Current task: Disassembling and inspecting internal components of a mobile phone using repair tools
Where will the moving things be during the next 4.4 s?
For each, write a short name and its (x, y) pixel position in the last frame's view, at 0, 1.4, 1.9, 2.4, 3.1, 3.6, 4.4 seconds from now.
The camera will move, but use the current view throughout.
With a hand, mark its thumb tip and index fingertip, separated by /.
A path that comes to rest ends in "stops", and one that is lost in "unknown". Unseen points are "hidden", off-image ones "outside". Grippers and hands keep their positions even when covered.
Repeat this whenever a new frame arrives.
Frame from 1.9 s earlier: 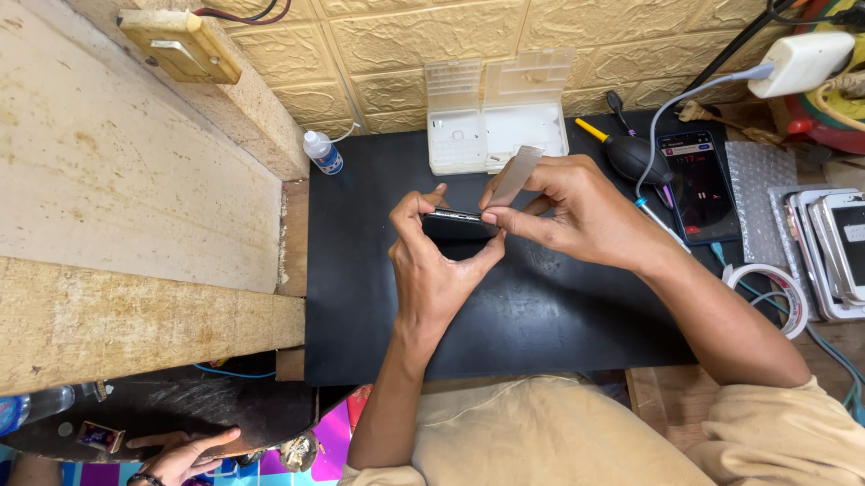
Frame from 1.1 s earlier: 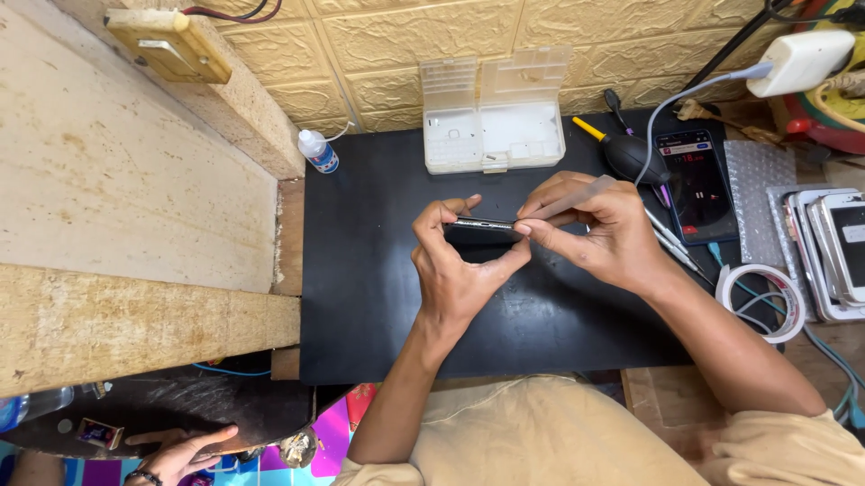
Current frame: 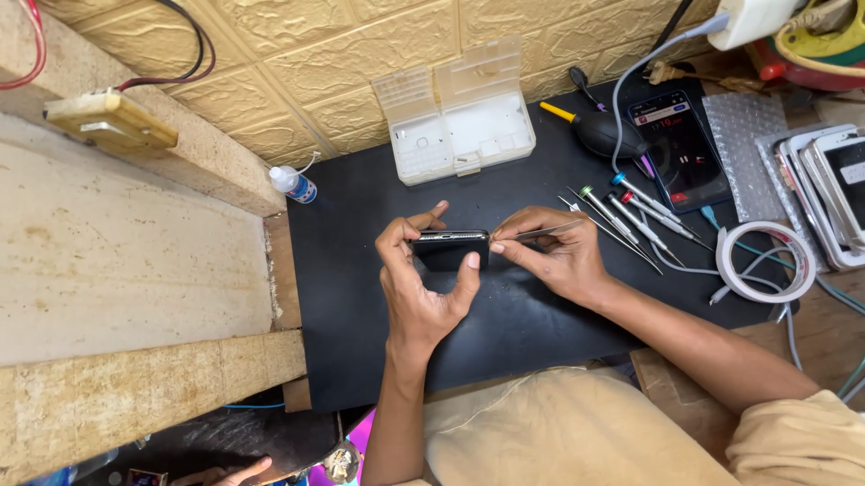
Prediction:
thin flat metal pry tool: (545, 231) (507, 185) (483, 192) (530, 207) (536, 220) (532, 233) (641, 178)
left hand: (479, 252)/(421, 235) (493, 240)/(418, 237) (492, 238)/(422, 231) (489, 239)/(424, 236) (490, 241)/(421, 237) (487, 246)/(423, 240) (494, 251)/(423, 247)
right hand: (493, 245)/(499, 241) (467, 231)/(467, 219) (463, 234)/(455, 222) (482, 237)/(479, 227) (485, 238)/(491, 230) (480, 240)/(486, 242) (639, 217)/(650, 200)

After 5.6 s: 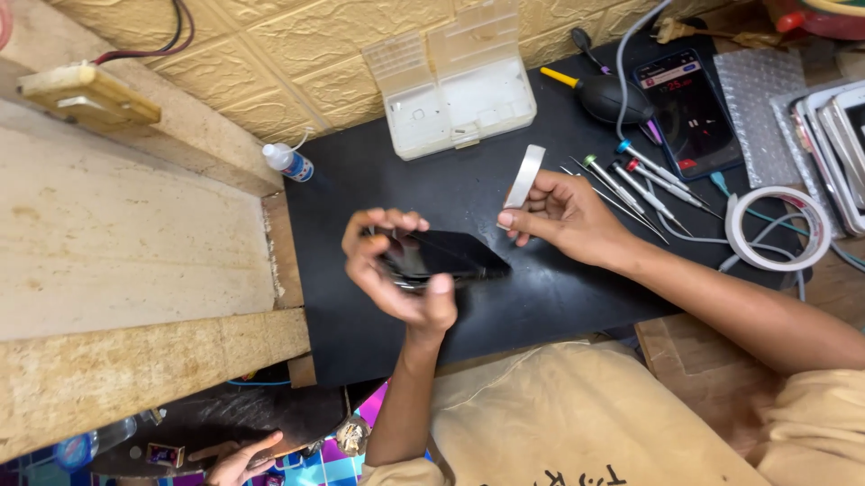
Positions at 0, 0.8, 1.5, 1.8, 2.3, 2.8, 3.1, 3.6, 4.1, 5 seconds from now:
black smartphone with cracked screen: (443, 258) (425, 263) (425, 237) (422, 206) (436, 217) (447, 218) (457, 218) stops
thin flat metal pry tool: (523, 182) (552, 185) (510, 180) (537, 192) (543, 234) (550, 236) (539, 191) (524, 187) (517, 204) (515, 222)
left hand: (445, 274)/(385, 238) (379, 250)/(383, 189) (370, 216)/(381, 169) (367, 196)/(372, 153) (394, 208)/(405, 184) (456, 210)/(438, 187) (437, 211)/(440, 197) (435, 217)/(439, 204) (433, 217)/(437, 205) (444, 218)/(440, 209)
right hand: (506, 222)/(505, 209) (507, 197)/(512, 191) (484, 190)/(478, 193) (499, 203)/(497, 201) (504, 243)/(508, 242) (509, 239)/(510, 236) (500, 205)/(506, 197) (478, 201)/(489, 192) (478, 216)/(487, 208) (483, 224)/(488, 219)

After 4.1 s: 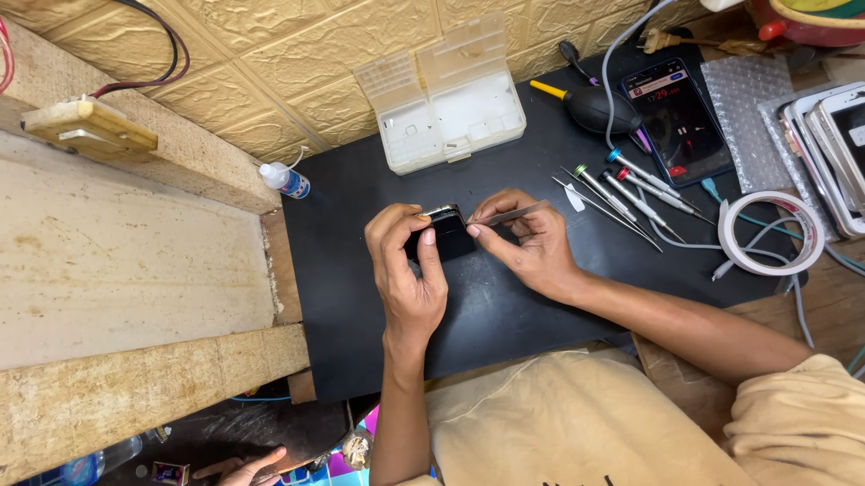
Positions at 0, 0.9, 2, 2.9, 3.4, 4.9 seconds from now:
thin flat metal pry tool: (508, 215) (506, 233) (511, 244) (528, 243) hidden (596, 190)
left hand: (424, 230)/(426, 219) (434, 231)/(430, 223) (466, 233)/(434, 235) (475, 216)/(437, 237) (483, 216)/(439, 234) (401, 208)/(385, 204)
right hand: (470, 227)/(479, 220) (475, 235)/(480, 230) (474, 241)/(479, 242) (479, 250)/(485, 249) (480, 245)/(484, 242) (525, 244)/(515, 233)

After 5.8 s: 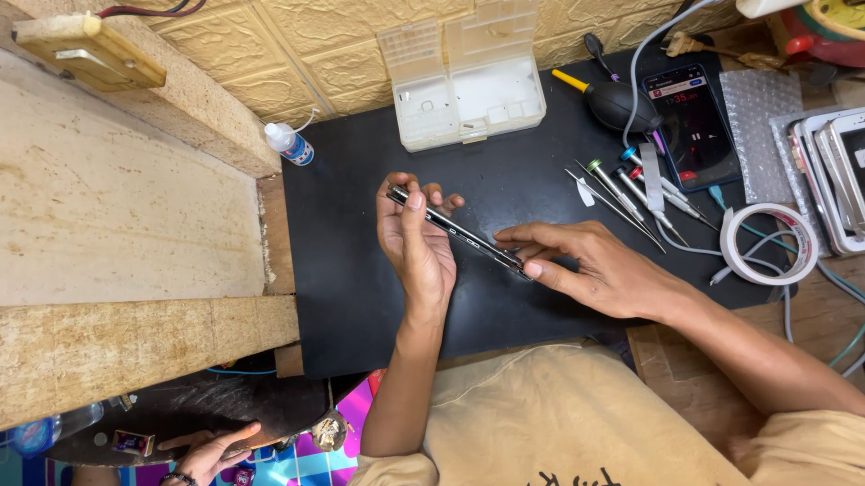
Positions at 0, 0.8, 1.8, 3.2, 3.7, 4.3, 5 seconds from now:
black smartphone with cracked screen: (459, 232) (463, 236) (497, 240) (491, 235) stops
left hand: (419, 192)/(403, 178) (416, 201)/(405, 171) (534, 245)/(511, 174) (544, 264)/(552, 187) (450, 286)/(438, 219) (449, 275)/(436, 211) (448, 258)/(436, 212)
right hand: (526, 258)/(500, 240) (531, 255)/(496, 239) (576, 212)/(555, 190) (551, 243)/(540, 181) (540, 257)/(521, 192) (540, 256)/(526, 194) (540, 237)/(529, 189)

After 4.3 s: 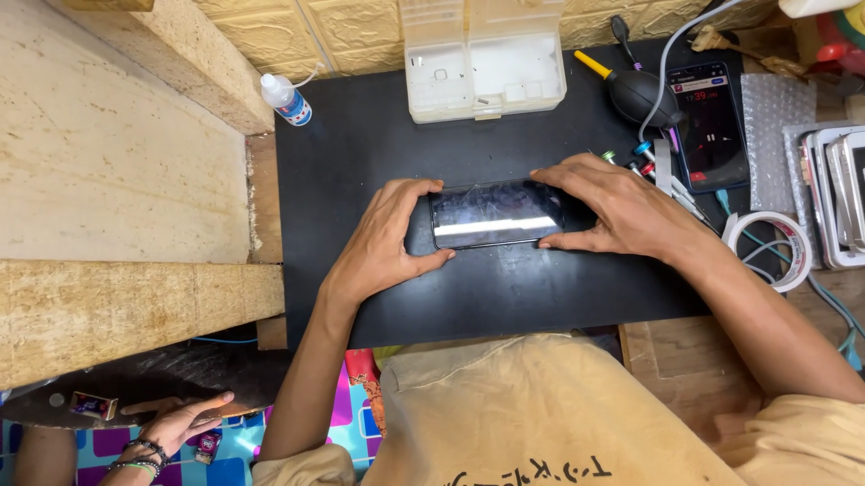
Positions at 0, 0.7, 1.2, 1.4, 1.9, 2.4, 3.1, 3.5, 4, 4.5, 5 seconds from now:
black smartphone with cracked screen: (497, 216) (496, 216) (497, 217) (498, 217) (496, 215) (494, 206) (495, 205) (492, 205) (492, 202) stops
left hand: (447, 258)/(441, 190) (449, 241)/(440, 191) (443, 212)/(440, 182) (439, 204)/(437, 179) (437, 190)/(436, 173) (430, 188)/(430, 168) (426, 195)/(427, 164) (420, 191)/(428, 170) (429, 179)/(433, 177) (428, 178)/(431, 177) (448, 217)/(438, 160)
right hand: (544, 247)/(537, 180) (546, 226)/(540, 176) (548, 192)/(539, 166) (550, 175)/(539, 166) (556, 164)/(542, 163) (569, 156)/(557, 137) (568, 153)/(557, 132) (568, 153)/(554, 132) (567, 152)/(553, 130) stops

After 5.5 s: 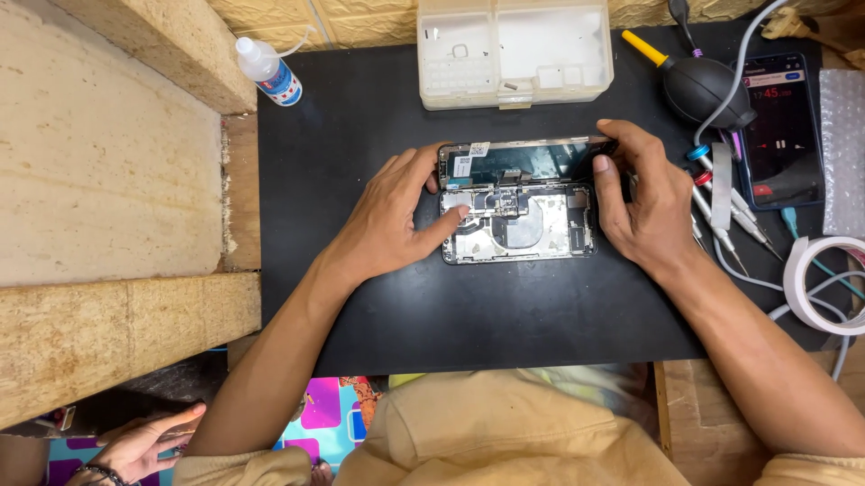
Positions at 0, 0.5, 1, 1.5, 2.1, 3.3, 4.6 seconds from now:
left hand: (460, 209)/(455, 155) (442, 181)/(447, 172) stops
right hand: (607, 153)/(605, 120) (604, 153)/(606, 118) (559, 236)/(547, 226) (524, 260)/(501, 246) (520, 254)/(503, 241) (531, 252)/(514, 253) (541, 234)/(516, 249)

